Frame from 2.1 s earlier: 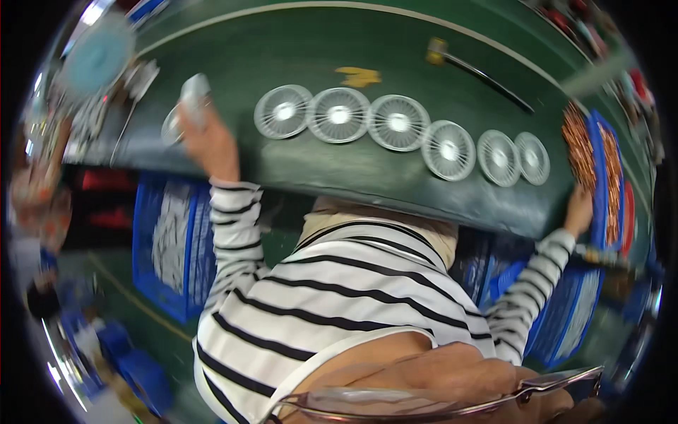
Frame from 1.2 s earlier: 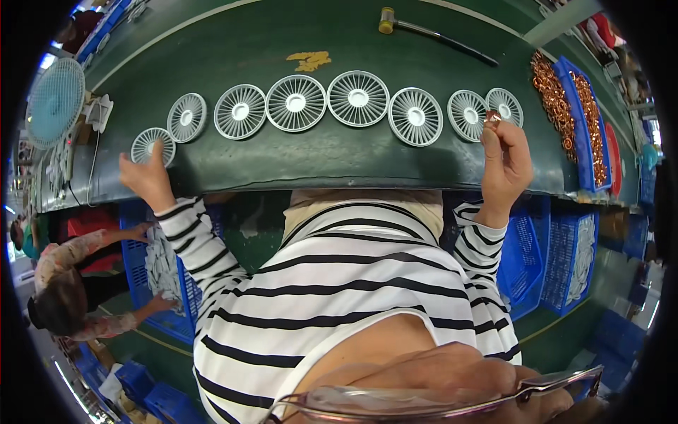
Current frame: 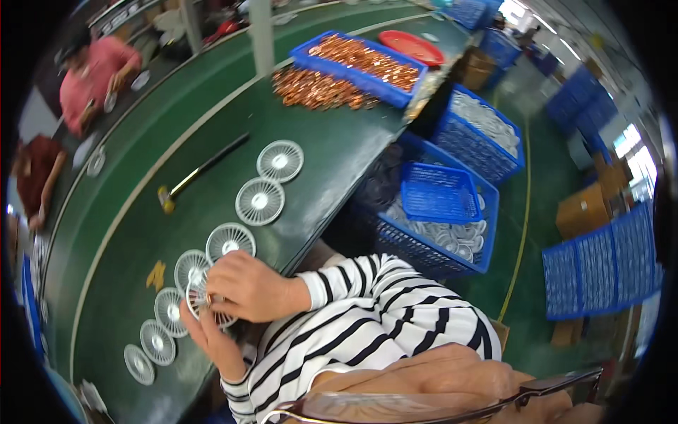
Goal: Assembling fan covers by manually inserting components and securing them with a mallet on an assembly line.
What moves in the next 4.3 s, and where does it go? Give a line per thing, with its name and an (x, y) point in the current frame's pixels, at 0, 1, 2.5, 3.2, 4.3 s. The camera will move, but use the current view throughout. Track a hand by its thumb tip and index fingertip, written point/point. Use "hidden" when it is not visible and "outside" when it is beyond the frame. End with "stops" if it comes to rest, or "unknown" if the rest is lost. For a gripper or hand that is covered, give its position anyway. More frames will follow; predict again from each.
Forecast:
white round fan cover: (210, 297) (236, 299) (233, 274) (246, 283) (250, 280)
small copper-colored ring: (210, 299) (235, 298) hidden hidden hidden
left hand: (201, 305)/(192, 288) (222, 305)/(215, 286) (243, 288)/(225, 283) (239, 286)/(227, 264) (254, 300)/(245, 292)
right hand: (219, 305)/(214, 291) (254, 311)/(249, 302) (238, 278)/(245, 272) (252, 289)/(236, 273) (278, 277)/(267, 269)

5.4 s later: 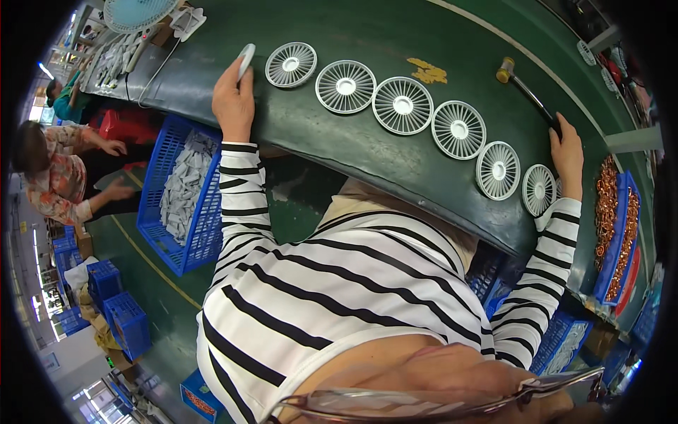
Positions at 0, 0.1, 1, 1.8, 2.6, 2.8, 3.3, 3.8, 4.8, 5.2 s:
white round fan cover: (459, 129) (459, 129) (459, 129) (459, 129) (459, 129) (459, 129) (459, 129) (459, 129) (475, 159) (474, 158)
white round fan cover: (498, 171) (498, 171) (498, 171) (498, 171) (498, 171) (498, 171) (498, 171) (505, 178) (525, 147) (525, 147)
white round fan cover: hidden hidden (565, 202) (558, 228) (564, 233) stops
yellow-tipped mallet with black handle: (532, 98) (534, 101) (562, 261) (585, 284) (571, 263) (569, 241) (545, 238) (514, 223) (555, 232) (526, 211)
left hand: (248, 70)/(244, 58) (262, 68)/(258, 58) (554, 220)/(576, 184) (545, 239)/(579, 205) (521, 209)/(565, 170) (522, 208)/(563, 159) (494, 202)/(551, 155) (483, 201)/(533, 147) (455, 183)/(502, 126) (456, 186)/(497, 124)
right hand: (555, 127)/(558, 113) (554, 131)/(558, 120) (547, 292)/(551, 282) (553, 311)/(570, 298) (546, 295)/(561, 279) (549, 285)/(563, 269) (537, 284)/(547, 265) (520, 275)/(532, 254) (531, 272)/(541, 248) (524, 257)/(535, 234)

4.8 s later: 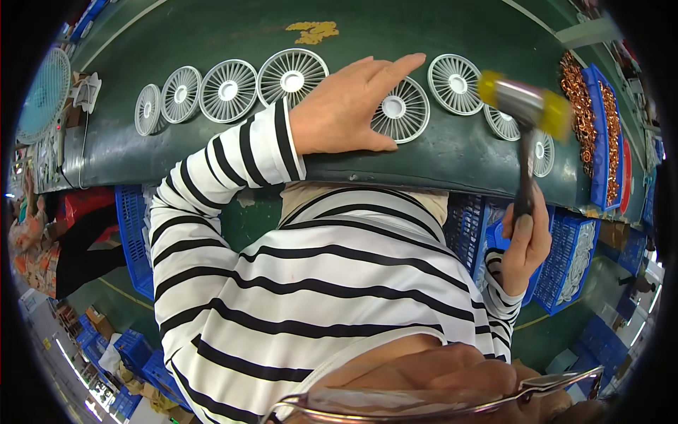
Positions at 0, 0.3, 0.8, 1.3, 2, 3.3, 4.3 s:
white round fan cover: (181, 94) (181, 94) (181, 94) (181, 94) (181, 94) (188, 96) (263, 109)
white round fan cover: (228, 90) (228, 90) (228, 90) (228, 90) (228, 93) (303, 104) (303, 104)
white round fan cover: (292, 81) (292, 81) (293, 82) (343, 106) (392, 9) stops
white round fan cover: (394, 108) (392, 107) (404, 58) stops
yellow-tipped mallet with black handle: (527, 157) (483, 143) (414, 173) (402, 131) (371, 174) (330, 153) (331, 103)
left hand: (386, 140)/(416, 56) (390, 143)/(409, 56) (300, 110)/(293, 29) (344, 139)/(330, 50) (254, 105)/(210, 43) (210, 105)/(162, 67) (265, 130)/(208, 75)
right hand: (511, 208)/(515, 178) (498, 195)/(503, 165) (457, 207)/(449, 181) (448, 171)/(441, 139) (429, 194)/(415, 168) (389, 166)/(373, 141) (383, 129)/(369, 106)

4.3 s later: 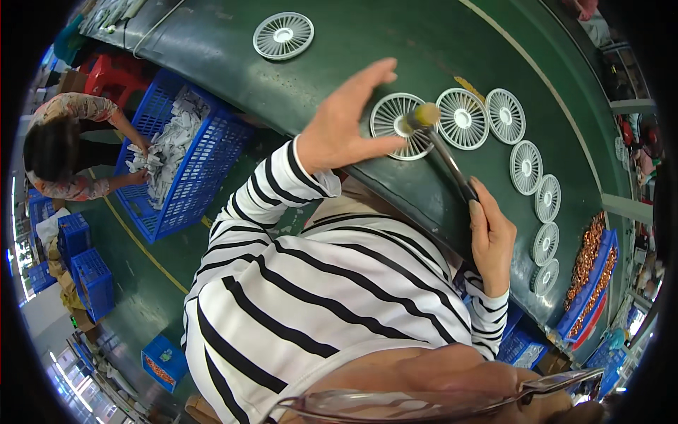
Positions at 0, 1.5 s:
white round fan cover: (283, 36) (377, 109)
white round fan cover: (404, 126) (452, 99)
yellow-tipped mallet with black handle: (448, 159) (407, 129)
left hand: (396, 145)/(390, 63) (379, 137)/(377, 60)
right hand: (473, 205)/(474, 182) (445, 175)/(447, 154)

